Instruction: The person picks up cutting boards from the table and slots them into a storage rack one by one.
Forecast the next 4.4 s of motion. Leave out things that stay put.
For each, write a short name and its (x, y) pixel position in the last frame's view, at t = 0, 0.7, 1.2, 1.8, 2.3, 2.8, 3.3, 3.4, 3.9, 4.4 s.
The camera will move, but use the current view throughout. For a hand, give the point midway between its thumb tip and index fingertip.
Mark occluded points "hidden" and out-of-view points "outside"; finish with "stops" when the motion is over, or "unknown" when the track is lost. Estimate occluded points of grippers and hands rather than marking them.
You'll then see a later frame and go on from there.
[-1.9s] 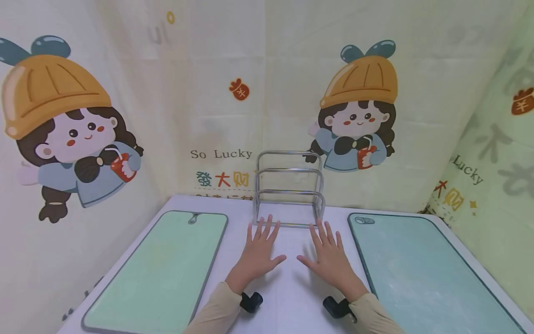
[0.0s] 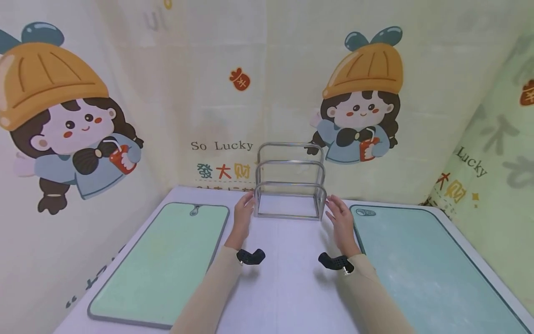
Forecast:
metal wire storage rack: (290, 182) (290, 182) (290, 182) (290, 184) (291, 186) (291, 187) (288, 187) (284, 187) (277, 189) (282, 192)
left hand: (253, 196) (255, 192) (257, 192) (257, 195) (257, 196) (255, 199) (253, 198) (250, 197) (241, 200) (246, 203)
right hand: (332, 200) (325, 194) (326, 195) (327, 198) (327, 200) (326, 204) (325, 203) (321, 202) (313, 204) (319, 208)

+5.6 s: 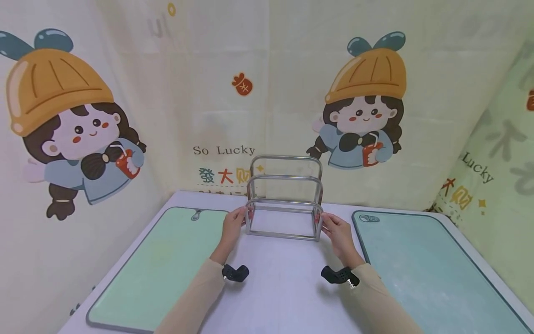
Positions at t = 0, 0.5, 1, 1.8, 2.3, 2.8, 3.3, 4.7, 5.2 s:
left hand: (247, 210) (245, 204) (253, 198) (289, 192) (307, 199) (322, 208) (331, 216) (347, 238) (349, 242)
right hand: (322, 215) (328, 209) (335, 203) (355, 198) (369, 201) (384, 202) (398, 203) (431, 224) (445, 228)

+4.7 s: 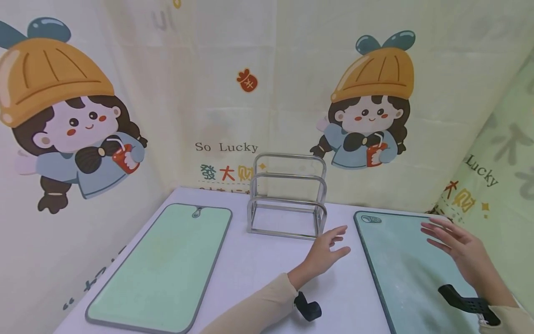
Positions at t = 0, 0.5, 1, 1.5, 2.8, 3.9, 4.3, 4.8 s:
left hand: (351, 239) (352, 242) (354, 244) (356, 244) (355, 247) (368, 251) stops
right hand: (436, 226) (450, 231) (457, 234) (462, 239) (471, 246) (477, 248) (486, 246) (487, 245)

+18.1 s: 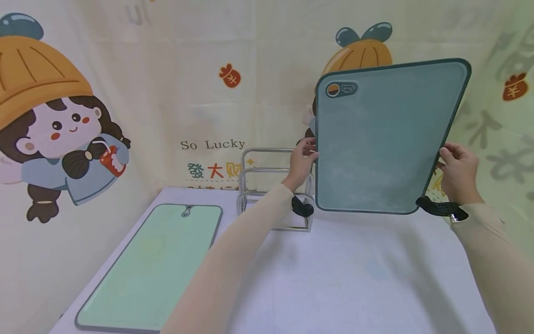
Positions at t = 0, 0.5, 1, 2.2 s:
large blue-gray cutting board: (382, 139) (377, 134) (369, 131) (342, 131)
left hand: (319, 145) (315, 144) (308, 141) (284, 134)
right hand: (444, 143) (442, 135) (430, 135) (397, 135)

